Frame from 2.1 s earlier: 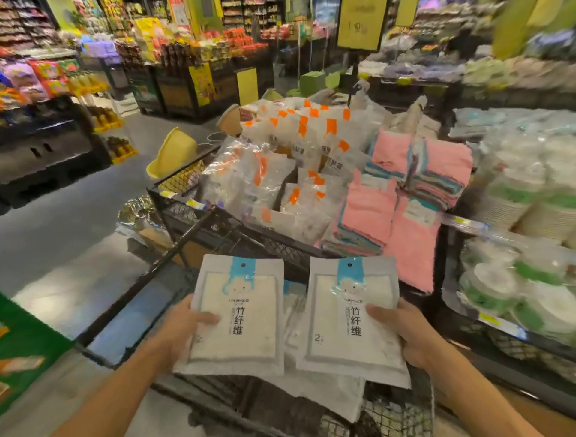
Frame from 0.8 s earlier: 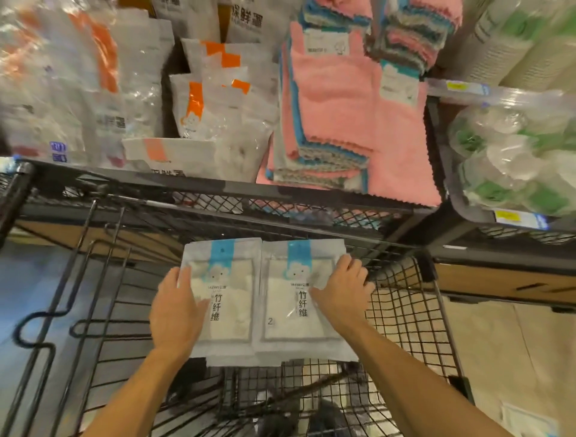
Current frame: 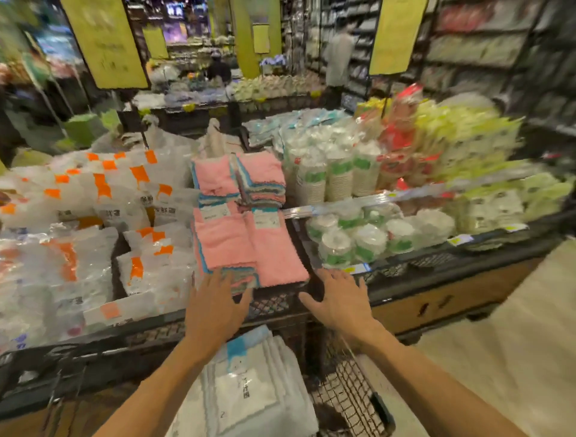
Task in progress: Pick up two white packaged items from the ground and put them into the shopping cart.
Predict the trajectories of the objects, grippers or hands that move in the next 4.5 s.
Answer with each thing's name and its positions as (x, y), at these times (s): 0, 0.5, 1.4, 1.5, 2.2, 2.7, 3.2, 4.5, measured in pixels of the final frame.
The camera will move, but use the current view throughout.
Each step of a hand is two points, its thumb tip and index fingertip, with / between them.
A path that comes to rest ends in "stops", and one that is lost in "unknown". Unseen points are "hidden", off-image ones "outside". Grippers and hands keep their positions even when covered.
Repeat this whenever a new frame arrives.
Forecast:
left hand: (250, 288)/(236, 280) (456, 320)/(434, 287) outside outside (559, 418)/(552, 399) outside/(503, 423) (511, 434)/(508, 426) outside
right hand: (301, 289)/(316, 266) (539, 372)/(566, 353) outside outside outside outside outside outside

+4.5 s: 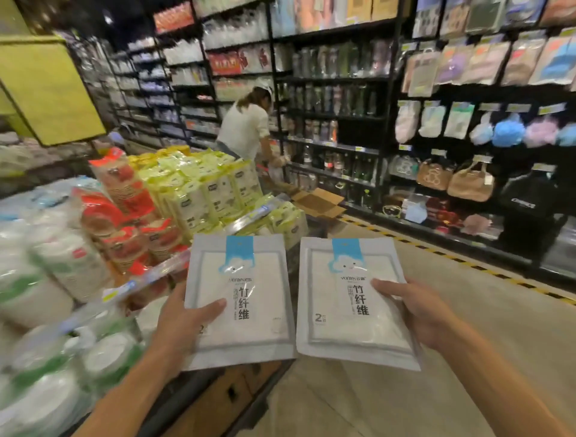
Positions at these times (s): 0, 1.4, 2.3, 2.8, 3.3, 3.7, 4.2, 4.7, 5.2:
white packet with blue tab: (355, 302) hidden outside outside outside outside outside outside hidden

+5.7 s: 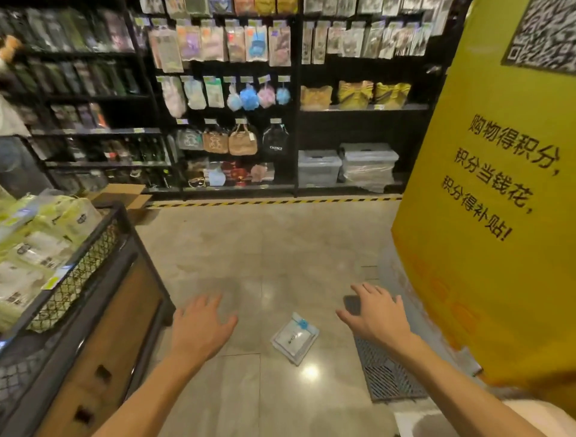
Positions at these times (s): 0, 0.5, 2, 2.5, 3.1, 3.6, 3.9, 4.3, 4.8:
white packet with blue tab: (295, 337) (295, 337) (291, 329) (274, 318) (261, 255) (179, 180) (122, 160) (91, 205) outside
white packet with blue tab: hidden (304, 295) (306, 348) (304, 338) (301, 275) (241, 187) (199, 177) (156, 201) (90, 329)
left hand: (236, 310)/(219, 288) (274, 261)/(266, 244) (286, 336)/(276, 327) (268, 324)/(264, 319) (258, 260)/(249, 259) (172, 197)/(160, 190) (116, 177)/(97, 179) (89, 221)/(48, 221) outside
right hand: (335, 305)/(351, 281) (348, 270)/(366, 259) (303, 341)/(318, 346) (304, 338)/(308, 336) (305, 271)/(304, 269) (245, 181)/(244, 182) (201, 163)/(201, 165) (165, 173)/(157, 174) (112, 273)/(94, 285)

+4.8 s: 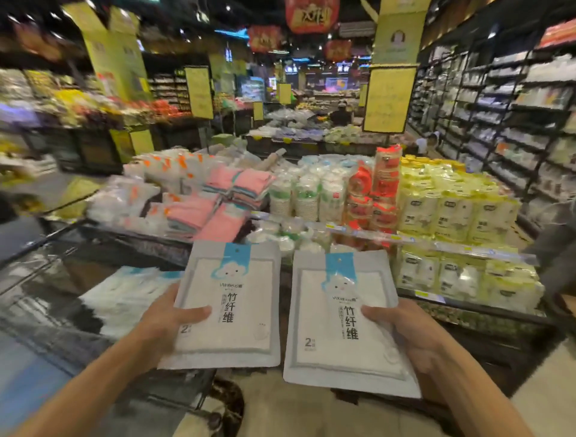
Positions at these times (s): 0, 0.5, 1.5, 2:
white packet with blue tab: (227, 305) outside (67, 279) (105, 273)
white packet with blue tab: (347, 322) (143, 338) (143, 273) (151, 277)
left hand: (218, 317)/(209, 289) outside (51, 280)/(51, 274) (95, 273)/(97, 267)
right hand: (360, 316)/(354, 307) (153, 329)/(157, 317) (150, 267)/(156, 264) (154, 274)/(162, 272)

